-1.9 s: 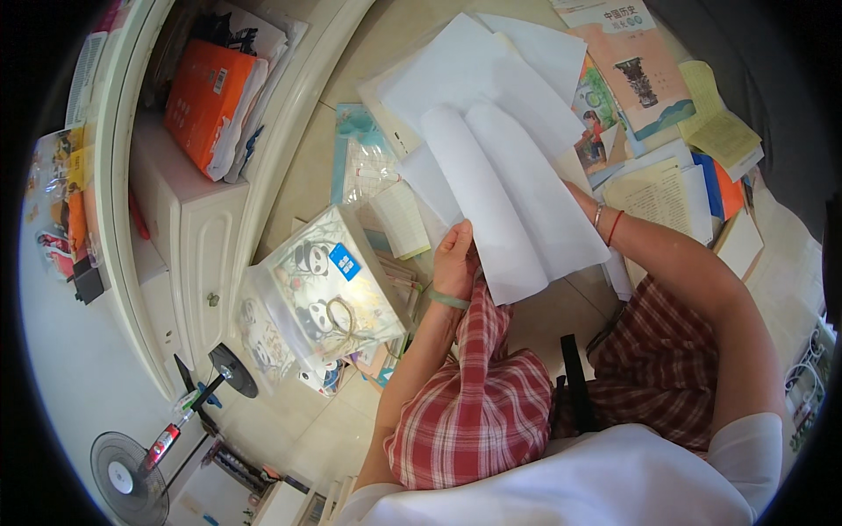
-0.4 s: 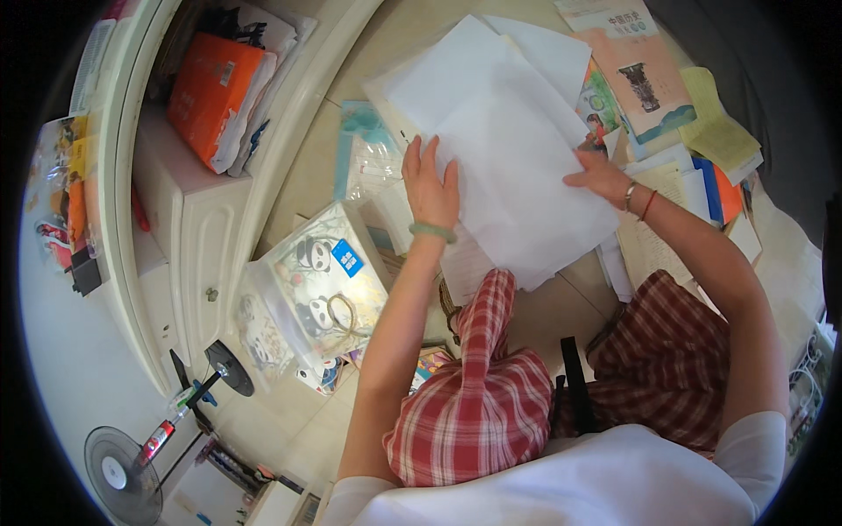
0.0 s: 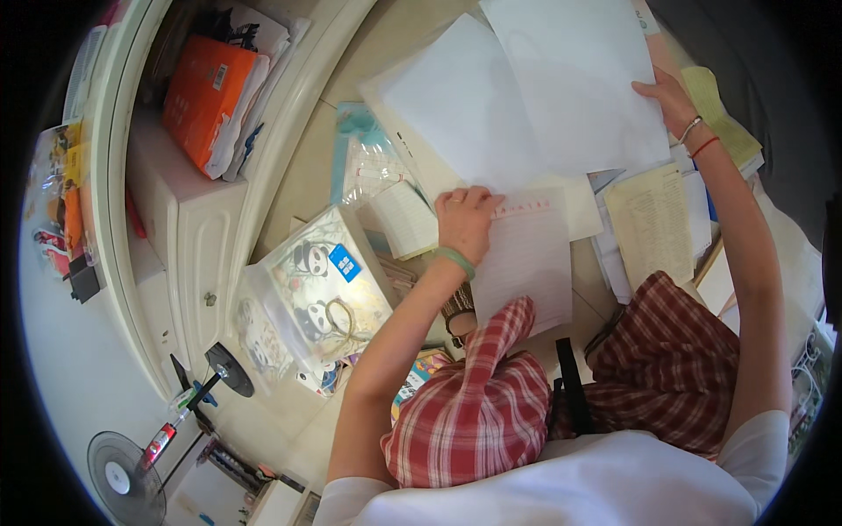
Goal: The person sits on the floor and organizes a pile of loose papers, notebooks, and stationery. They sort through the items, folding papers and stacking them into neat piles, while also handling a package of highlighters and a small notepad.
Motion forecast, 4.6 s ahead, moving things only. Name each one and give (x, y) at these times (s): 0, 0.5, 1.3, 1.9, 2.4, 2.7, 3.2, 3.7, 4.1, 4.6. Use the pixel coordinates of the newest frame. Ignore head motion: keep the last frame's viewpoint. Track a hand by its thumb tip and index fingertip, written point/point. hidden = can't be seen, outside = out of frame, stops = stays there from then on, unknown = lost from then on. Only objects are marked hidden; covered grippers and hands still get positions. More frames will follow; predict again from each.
stack of blank white paper: (579, 79) (540, 109) (536, 110) (553, 104) (533, 42) (482, 134) (458, 84) (507, 137) (426, 70) (464, 153)
loose blank white sheets: (460, 99) (434, 89) (426, 85) (414, 98) (415, 105) hidden hidden hidden hidden hidden
left hand: (487, 225)/(499, 197) (458, 143)/(437, 143) (455, 131)/(450, 135) (395, 102)/(390, 96) (318, 115)/(332, 91) (422, 150)/(405, 131) (414, 118)/(392, 103) (417, 137)/(438, 133) (398, 133)/(382, 97) (423, 192)/(414, 169)
right hand: (632, 82)/(624, 72) (583, 118)/(574, 102) (584, 124)/(576, 109) (599, 119)/(591, 102) (559, 100)/(550, 82) (543, 140)/(527, 122) (527, 110)/(516, 93) (543, 112)/(509, 90) (545, 107)/(526, 73) (530, 159)/(521, 143)

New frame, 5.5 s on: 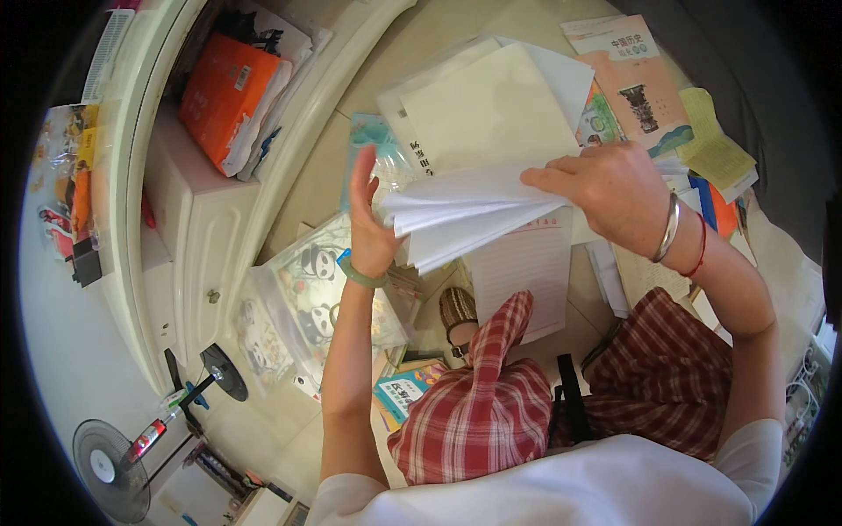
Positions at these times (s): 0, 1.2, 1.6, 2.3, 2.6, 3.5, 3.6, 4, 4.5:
stack of blank white paper: (476, 208) (504, 204) (492, 175) (494, 181) (487, 161) (483, 182) (477, 162) (484, 155) (470, 140)
left hand: (424, 205)/(372, 151) (431, 205)/(433, 198) (429, 196)/(423, 182) (426, 208)/(423, 168) (426, 189)/(416, 158) (409, 196)/(401, 173) (401, 189)/(394, 171) (410, 188)/(403, 169) (353, 163)/(369, 149)
right hand: (577, 187)/(545, 177) (590, 155)/(572, 145) (571, 152)/(576, 122) (575, 166)/(562, 130) (563, 151)/(553, 128) (560, 178)/(554, 156) (558, 173)/(552, 143) (554, 168)/(560, 137) (552, 144)/(552, 130)

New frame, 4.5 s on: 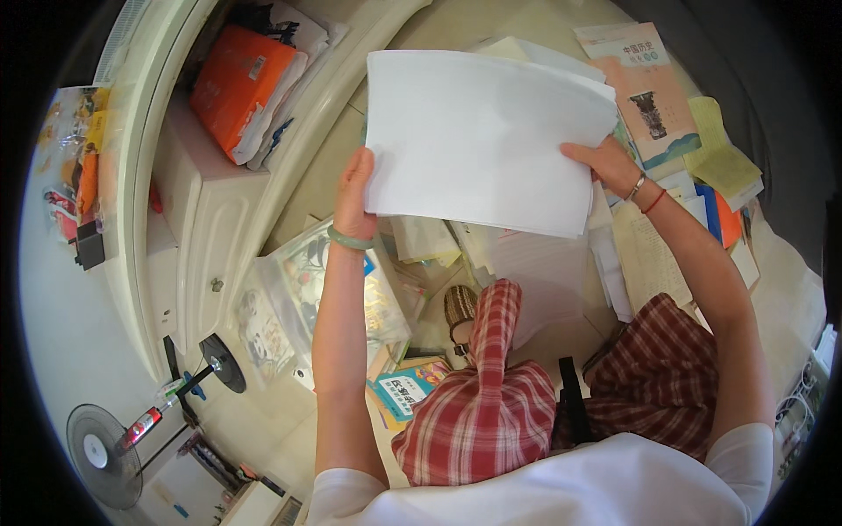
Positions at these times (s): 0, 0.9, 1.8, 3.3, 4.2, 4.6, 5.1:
stack of blank white paper: (484, 138) (504, 134) (480, 140) (497, 154) (499, 172) (474, 150) (514, 147)
left hand: (368, 155)/(384, 142) (424, 182)/(410, 157) (368, 172)/(405, 145) (463, 182)/(453, 161) (488, 229)/(488, 214) (352, 173)/(372, 153) (393, 176)/(415, 161)
right hand: (564, 146)/(564, 133) (559, 182)/(564, 160) (549, 189)/(545, 166) (550, 185)/(544, 168) (554, 203)/(550, 179) (584, 147)/(562, 125) (577, 141)/(561, 122)

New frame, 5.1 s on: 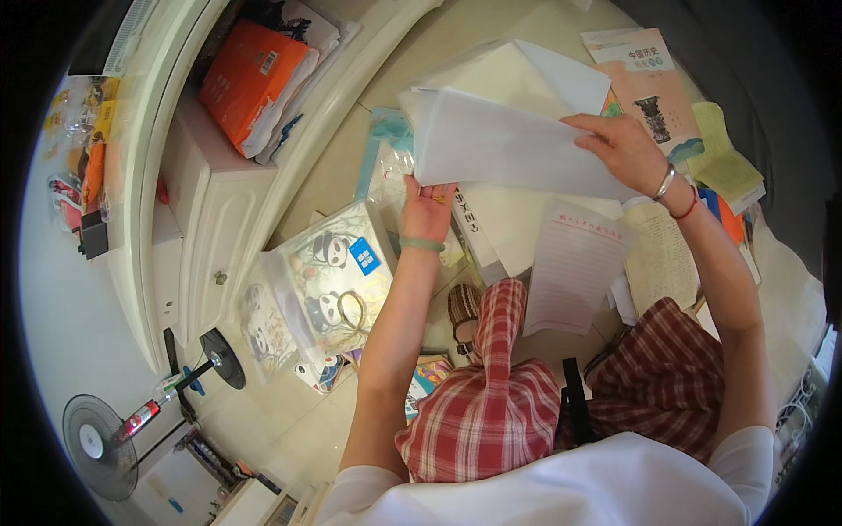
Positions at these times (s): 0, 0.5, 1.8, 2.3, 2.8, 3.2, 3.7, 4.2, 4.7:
stack of blank white paper: (520, 147) (535, 159) (534, 151) (522, 162) (458, 167) (393, 157) (348, 150) (355, 152) (353, 123)
left hand: (399, 175)/(421, 160) (417, 181)/(419, 154) (481, 171)/(470, 152) (458, 170)/(453, 159) (363, 175)/(361, 166) (260, 119)/(251, 94) (231, 103)/(226, 109) (234, 107)/(226, 107) (237, 113)/(231, 111)
right hand: (582, 141)/(566, 123) (595, 144)/(578, 126) (599, 158)/(598, 131) (585, 176)/(585, 155) (543, 159)/(529, 153) (474, 155)/(464, 149) (420, 141)/(413, 139) (424, 146)/(419, 143) (413, 119)/(412, 115)

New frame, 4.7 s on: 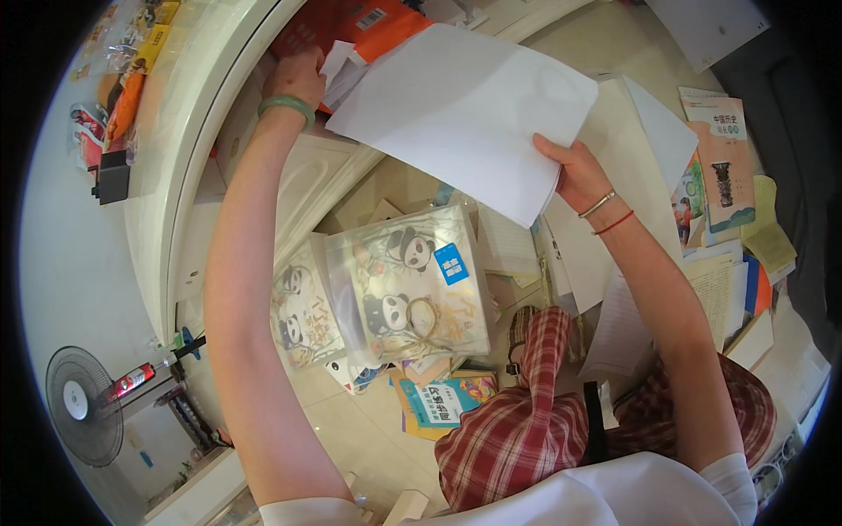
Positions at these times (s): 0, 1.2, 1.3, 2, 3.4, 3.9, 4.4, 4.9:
stack of blank white paper: (467, 118) (439, 129) (439, 132) (440, 134) (433, 128) (451, 128) (448, 125) (446, 121)
left hand: (325, 70)/(316, 67) (305, 92)/(305, 77) (305, 93)/(305, 77) (308, 95)/(308, 85) (318, 93)/(318, 80) (376, 126)/(374, 125) (348, 111)/(366, 102) (332, 101)/(355, 79)
right hand: (540, 134)/(529, 127) (495, 170)/(489, 162) (493, 171)/(488, 162) (494, 175)/(488, 160) (482, 169)/(472, 159) (490, 160)/(478, 142) (511, 156)/(498, 144) (524, 140)/(507, 129)

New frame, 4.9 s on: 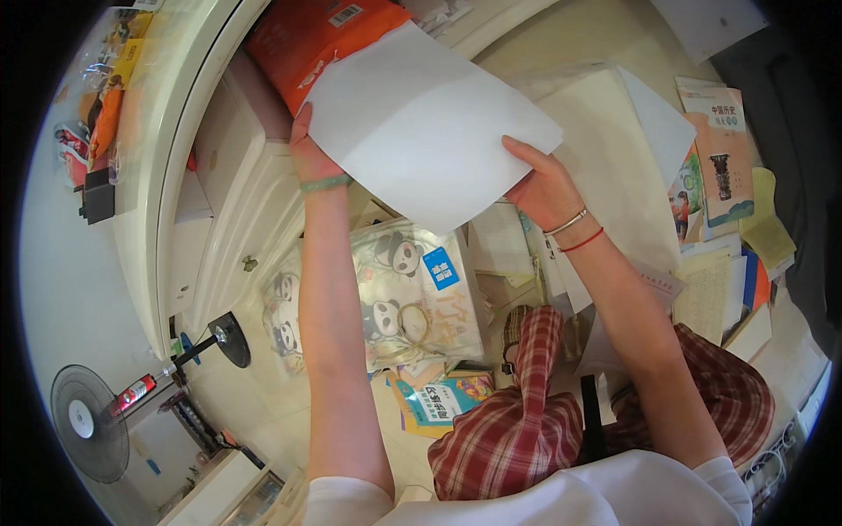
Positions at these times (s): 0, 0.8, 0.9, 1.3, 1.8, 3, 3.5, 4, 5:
stack of blank white paper: (428, 122) (428, 129) (427, 130) (425, 123) (431, 126) (423, 134) (434, 129) (438, 117) (453, 116)
left hand: (309, 107)/(331, 82) (322, 129)/(338, 98) (335, 135)/(349, 105) (328, 118)/(347, 89) (320, 104)/(339, 78) (315, 91)/(335, 67) (333, 91)/(353, 66) (336, 82)/(360, 59) (312, 110)/(311, 85)
right hand: (511, 141)/(493, 129) (522, 137)/(499, 126) (521, 135)/(498, 125) (514, 130)/(491, 120) (519, 128)/(495, 119) (499, 146)/(480, 132) (530, 138)/(508, 130) (530, 113)/(519, 105) (539, 112)/(531, 107)

